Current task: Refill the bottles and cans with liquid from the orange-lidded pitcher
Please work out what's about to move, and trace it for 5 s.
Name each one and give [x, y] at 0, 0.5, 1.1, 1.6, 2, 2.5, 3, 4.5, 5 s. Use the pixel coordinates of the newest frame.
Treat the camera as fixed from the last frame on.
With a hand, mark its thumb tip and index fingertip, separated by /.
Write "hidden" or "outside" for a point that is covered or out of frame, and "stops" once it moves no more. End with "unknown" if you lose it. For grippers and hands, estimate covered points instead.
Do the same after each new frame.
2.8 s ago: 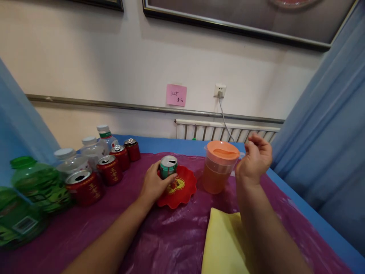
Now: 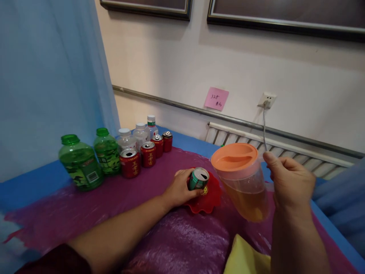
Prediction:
orange-lidded clear pitcher: [242, 183] [240, 187] [239, 189] [237, 191] stops
right hand: [266, 153]/[271, 170] [258, 154]/[265, 171] [254, 156]/[260, 169] [250, 158]/[258, 171] stops

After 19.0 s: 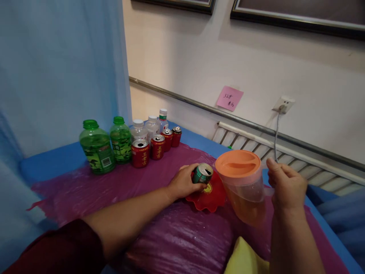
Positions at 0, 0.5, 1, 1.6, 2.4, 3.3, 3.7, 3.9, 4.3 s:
green drink can: [202, 174] [201, 176] [202, 176] [202, 173] [205, 175] [257, 205] [313, 227] [322, 213] [307, 197]
orange-lidded clear pitcher: [242, 186] [244, 178] [247, 179] [251, 182] [257, 176] stops
left hand: [205, 187]/[203, 167] [203, 187]/[203, 166] [203, 187]/[203, 167] [204, 185]/[203, 165] [206, 185]/[202, 161] [207, 186]/[206, 161] [207, 179]/[205, 158] [205, 176]/[203, 157] [202, 172]/[201, 156]
right hand: [268, 160]/[272, 176] [277, 162]/[276, 174] [283, 167]/[280, 174] [298, 170]/[297, 172] [202, 181]/[212, 157] [256, 209]/[267, 188] [308, 221]/[325, 217] [314, 206]/[333, 207] [304, 191]/[318, 194]

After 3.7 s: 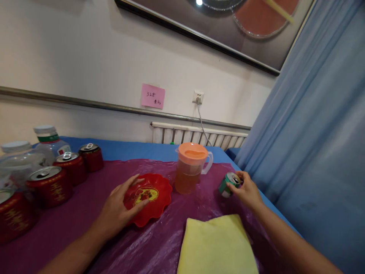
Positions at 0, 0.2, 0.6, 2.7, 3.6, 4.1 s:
green drink can: [229, 185] [234, 172] [228, 166] [226, 170] stops
red can with gold lettering: [13, 216] [13, 216] [13, 216] [123, 185] [139, 190] [140, 190]
left hand: [146, 198]/[139, 176] [142, 196]/[135, 176] [137, 194]/[133, 176] unknown
right hand: [227, 182]/[234, 174] [230, 169]/[238, 164] [225, 161]/[232, 159] [102, 195]/[111, 165] [198, 156]/[205, 145] [208, 151]/[207, 162]

